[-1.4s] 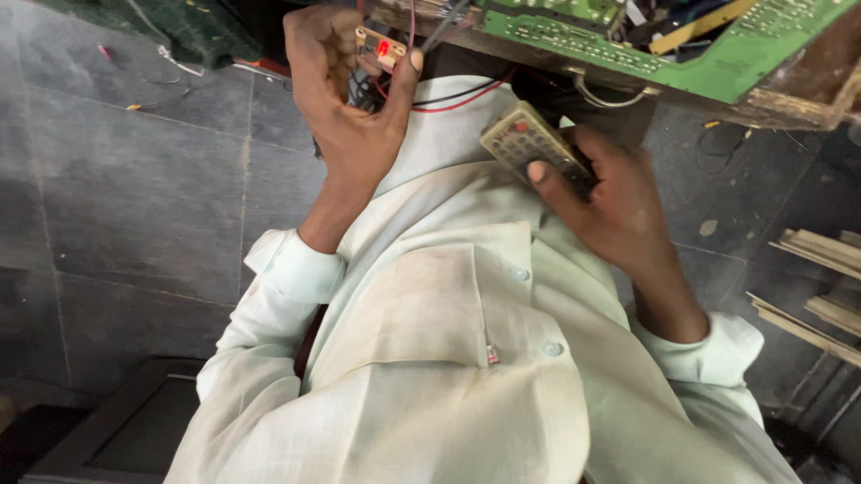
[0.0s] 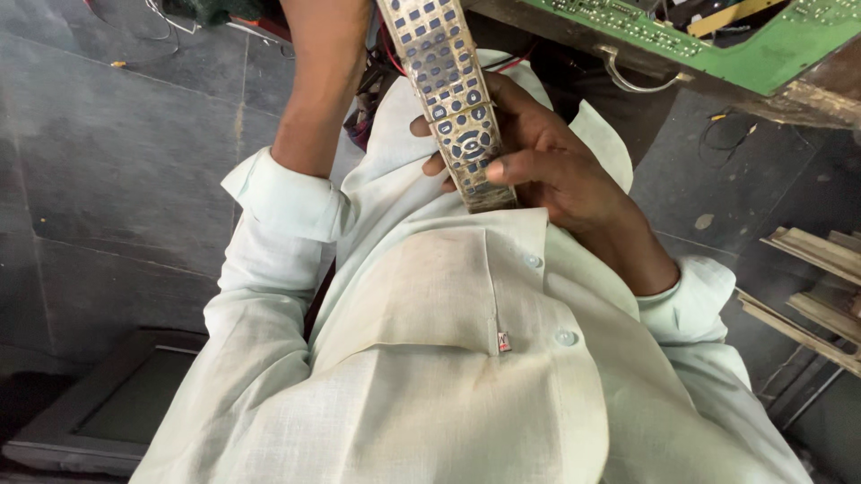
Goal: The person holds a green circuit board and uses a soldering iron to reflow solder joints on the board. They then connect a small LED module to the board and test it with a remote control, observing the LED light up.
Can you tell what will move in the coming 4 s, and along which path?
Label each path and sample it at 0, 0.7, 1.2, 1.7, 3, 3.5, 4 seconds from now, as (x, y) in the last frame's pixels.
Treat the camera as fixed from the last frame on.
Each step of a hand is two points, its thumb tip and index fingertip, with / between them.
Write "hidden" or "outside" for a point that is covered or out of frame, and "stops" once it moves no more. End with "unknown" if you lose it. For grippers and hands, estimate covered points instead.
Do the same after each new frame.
beige remote control: (443, 91) (443, 98) (457, 73) (453, 83) (447, 90) (445, 83) (442, 79)
right hand: (486, 175)/(449, 73) (485, 194)/(447, 82) (481, 121)/(433, 55) (462, 50)/(429, 69) (504, 184)/(454, 96) (493, 182)/(464, 75) (466, 73)/(428, 60)

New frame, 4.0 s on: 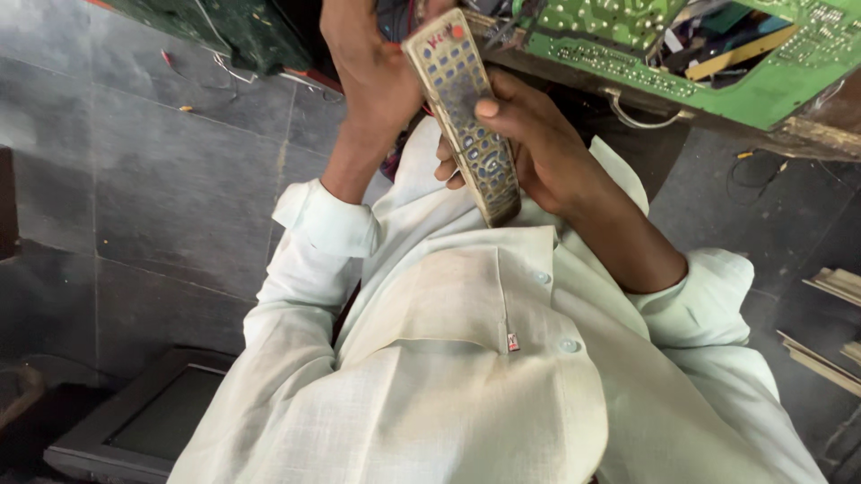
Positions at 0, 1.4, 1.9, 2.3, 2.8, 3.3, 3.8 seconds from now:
beige remote control: (464, 117) (477, 134) (442, 152) (496, 140) (452, 142) outside outside
small red LED module with wires: hidden outside (391, 24) (349, 93) (336, 38) (523, 33) hidden
left hand: outside (445, 8)/outside (431, 38)/outside (413, 77)/(324, 8) (397, 127)/(380, 68) (582, 165)/(587, 145) (594, 245)/(604, 235)
right hand: (485, 113)/(452, 101) (488, 100)/(462, 125) (463, 181)/(440, 157) (511, 183)/(491, 155) (495, 211)/(469, 159) outside outside

